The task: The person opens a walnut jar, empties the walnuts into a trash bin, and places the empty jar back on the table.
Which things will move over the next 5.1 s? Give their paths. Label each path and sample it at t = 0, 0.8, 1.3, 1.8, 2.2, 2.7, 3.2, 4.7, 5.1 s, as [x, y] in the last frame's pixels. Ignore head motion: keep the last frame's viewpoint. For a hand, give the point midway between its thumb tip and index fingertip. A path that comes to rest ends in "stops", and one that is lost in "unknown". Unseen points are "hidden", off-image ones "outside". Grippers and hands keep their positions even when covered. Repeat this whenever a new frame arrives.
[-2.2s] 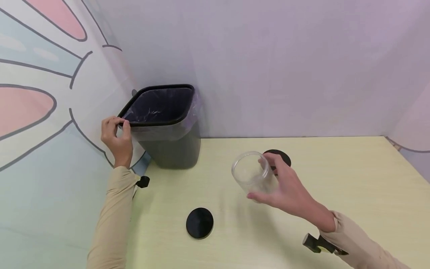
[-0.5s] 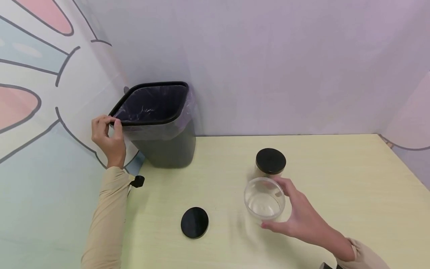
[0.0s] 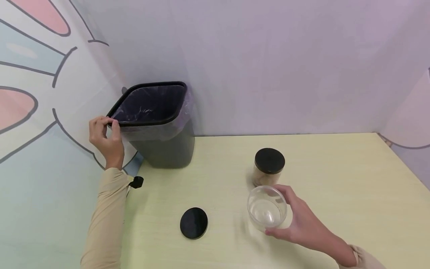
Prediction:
empty clear plastic jar: [267, 208] [265, 222] stops
left hand: [109, 120] [109, 119] [110, 119] [115, 119] [121, 119] [132, 120] [144, 120] [194, 134] [206, 141]
right hand: [269, 213] [268, 227] [269, 231] [272, 228] [279, 223] [295, 200] [296, 191] [275, 176] [271, 175]

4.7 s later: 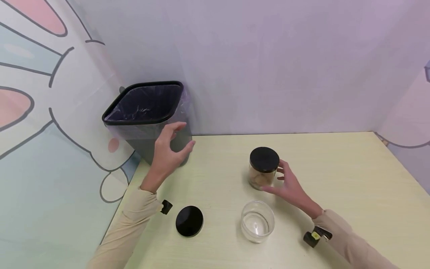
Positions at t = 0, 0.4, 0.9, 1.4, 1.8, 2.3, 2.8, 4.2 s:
clear jar of walnuts: [263, 172] [263, 172] [262, 172] [262, 169] [260, 168] [259, 167] [256, 166] [251, 170]
black screw lid of the walnut jar: [264, 159] [264, 159] [264, 159] [260, 159] [257, 159] [253, 159] [247, 160] [233, 164]
left hand: [188, 133] [200, 139] [206, 144] [216, 147] [222, 151] [232, 155] [241, 159] [241, 162]
right hand: [270, 175] [266, 174] [263, 173] [263, 173] [262, 172] [261, 172] [257, 172] [250, 172]

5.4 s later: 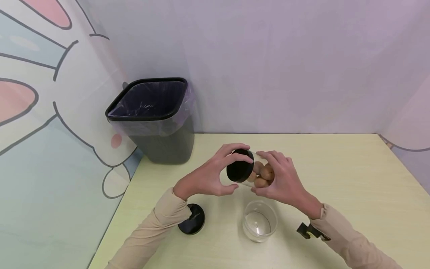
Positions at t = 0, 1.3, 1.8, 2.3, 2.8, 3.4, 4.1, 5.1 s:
clear jar of walnuts: [257, 172] [261, 175] [262, 176] [262, 176] [262, 178] [259, 178] [260, 178] [263, 181]
black screw lid of the walnut jar: [240, 165] [241, 169] [244, 169] [244, 170] [243, 172] [240, 172] [241, 172] [243, 176]
right hand: [257, 173] [259, 178] [260, 178] [260, 179] [260, 180] [257, 180] [259, 180] [261, 183]

